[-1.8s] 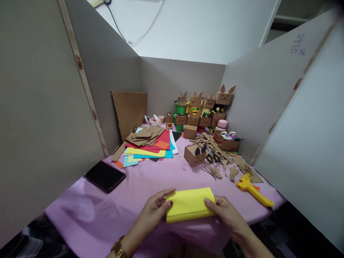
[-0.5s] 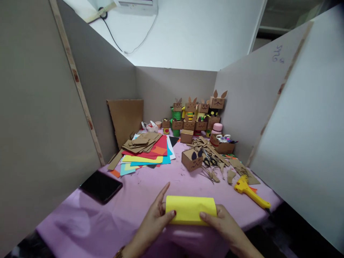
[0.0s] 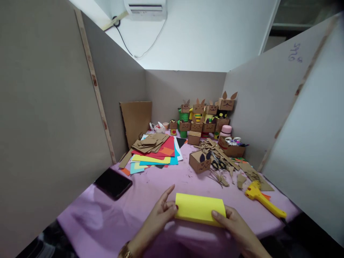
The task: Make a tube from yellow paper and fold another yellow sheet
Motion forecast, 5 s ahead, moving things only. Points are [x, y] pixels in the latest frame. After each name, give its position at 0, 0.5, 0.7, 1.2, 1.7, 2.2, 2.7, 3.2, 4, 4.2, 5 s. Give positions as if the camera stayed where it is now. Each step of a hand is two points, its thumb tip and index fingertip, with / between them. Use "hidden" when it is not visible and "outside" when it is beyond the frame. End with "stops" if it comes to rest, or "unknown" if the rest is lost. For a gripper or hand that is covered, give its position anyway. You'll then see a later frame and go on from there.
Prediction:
yellow paper tube: [200, 209] [198, 212] [198, 210] [194, 205] [196, 206] [197, 208] [193, 207] [193, 206] [194, 202] [194, 206] [195, 208]
left hand: [179, 207]/[173, 186] [191, 223]/[177, 189] [186, 216]/[173, 186] [176, 200]/[168, 183] [182, 203]/[177, 185] [193, 205]/[175, 182] [183, 197]/[170, 179] [182, 202]/[168, 183] [181, 207]/[171, 184] [182, 206]/[173, 183] [185, 208]/[174, 184]
right hand: [212, 212]/[203, 207] [205, 223]/[197, 213] [209, 222]/[198, 211] [218, 211]/[206, 206] [215, 205]/[205, 209] [204, 213]/[197, 209] [213, 211]/[212, 218] [215, 210]/[206, 214] [215, 213]/[207, 208] [213, 213]/[205, 211] [203, 213]/[199, 209]

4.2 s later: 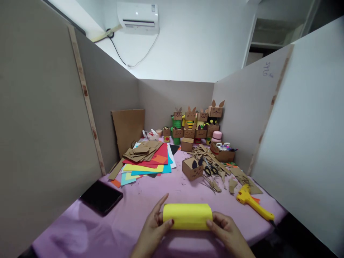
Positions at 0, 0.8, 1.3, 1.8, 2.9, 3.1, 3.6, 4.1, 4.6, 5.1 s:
yellow paper tube: [188, 216] [189, 218] [187, 207] [190, 217] [202, 253] outside outside outside outside outside
left hand: [175, 217]/[166, 194] [179, 219]/[167, 194] [169, 212]/[157, 190] [172, 213]/[166, 195] [202, 253]/[197, 255] [193, 253]/[191, 257] [186, 247]/[186, 254] [195, 254]/outside [185, 243]/[187, 255] [189, 247]/outside
right hand: [206, 221]/[199, 221] [197, 223]/[194, 219] [208, 218]/[202, 215] [212, 220]/[211, 229] outside outside outside outside [207, 253]/[206, 256] outside

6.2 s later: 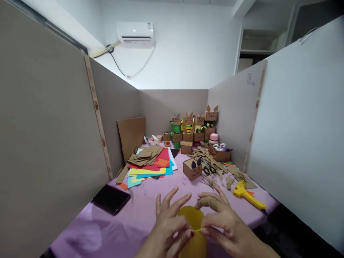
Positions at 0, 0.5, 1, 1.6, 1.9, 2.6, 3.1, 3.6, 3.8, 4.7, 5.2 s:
yellow paper tube: [193, 234] [194, 235] [194, 237] [195, 240] [195, 239] [193, 237] [194, 238] [193, 237] [194, 237] [193, 237] [193, 219]
left hand: [192, 231]/[190, 236] [188, 228]/[191, 233] [189, 232]/[192, 234] [189, 238]/[193, 241] [192, 237]/[193, 239] [187, 230]/[191, 236] [186, 233]/[191, 241] [184, 228]/[188, 237] [185, 224]/[187, 233] [195, 241]/[192, 237] [184, 233]/[178, 194]
right hand: [201, 231]/[200, 238] [196, 239]/[198, 240] [198, 237]/[199, 242] [200, 239]/[199, 248] [201, 239]/[200, 248] [199, 240]/[197, 236] [201, 237]/[199, 244] [200, 234]/[199, 240] [199, 231]/[200, 237] [199, 236]/[201, 244] [209, 195]/[209, 204]

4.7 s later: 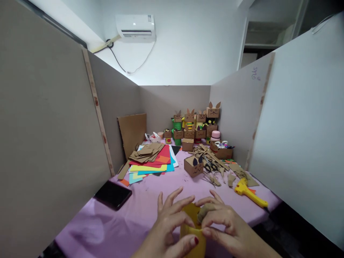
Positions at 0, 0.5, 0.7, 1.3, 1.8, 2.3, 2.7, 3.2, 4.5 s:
yellow paper tube: [194, 233] [194, 216] [195, 205] [190, 199] [168, 167] [170, 154] [170, 156] [171, 157] [172, 160]
left hand: [196, 237]/[194, 234] [185, 230]/[179, 191] [182, 222]/[174, 194] [174, 201]/[170, 196] [156, 164]/[157, 167] [161, 150]/[162, 152] [162, 152]/[162, 156] [163, 154]/[163, 156] [165, 159]/[159, 154]
right hand: [201, 233]/[203, 240] [211, 192]/[211, 201] [214, 187]/[208, 191] [205, 199]/[196, 200] [195, 175]/[208, 163] [192, 170]/[203, 156] [191, 170]/[201, 157] [191, 171]/[201, 158] [190, 168]/[202, 158]

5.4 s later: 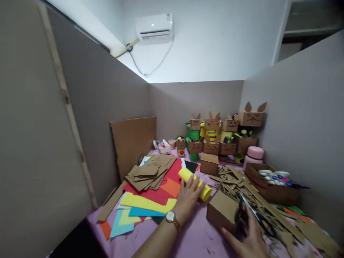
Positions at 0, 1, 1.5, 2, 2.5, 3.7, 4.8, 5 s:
yellow paper tube: [195, 183] [204, 176] stops
cardboard animal head box with black ears: [223, 212] [223, 203] stops
left hand: [192, 197]/[206, 182] [167, 208]/[169, 199] [168, 213]/[170, 198] [168, 212]/[171, 198] [167, 206]/[169, 198] [171, 209]/[171, 190] [166, 193]/[172, 188] [167, 193]/[173, 188]
right hand: [225, 222]/[244, 202] [195, 223]/[187, 216] [190, 191]/[188, 180] [178, 206]/[176, 213] [176, 207]/[176, 213] [183, 208]/[177, 205] [175, 206]/[174, 212] [174, 205]/[172, 208]

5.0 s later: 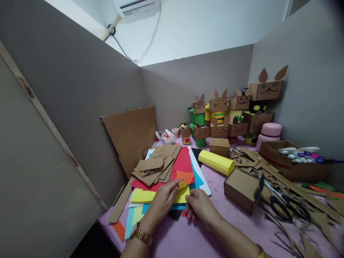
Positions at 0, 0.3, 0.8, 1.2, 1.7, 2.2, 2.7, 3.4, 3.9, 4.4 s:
left hand: [178, 186]/[183, 179] [180, 188]/[184, 182] [182, 202]/[183, 184] [181, 206]/[183, 183] [181, 206]/[183, 183] [182, 204]/[182, 183] [181, 201]/[182, 182] [184, 203]/[183, 182] [186, 203]/[185, 183] [182, 193]/[185, 198]
right hand: [187, 196]/[185, 200] [186, 193]/[187, 201] [190, 199]/[188, 203] [191, 198]/[191, 192] [191, 198]/[186, 196] [190, 197]/[186, 196] [190, 200]/[187, 193] stops

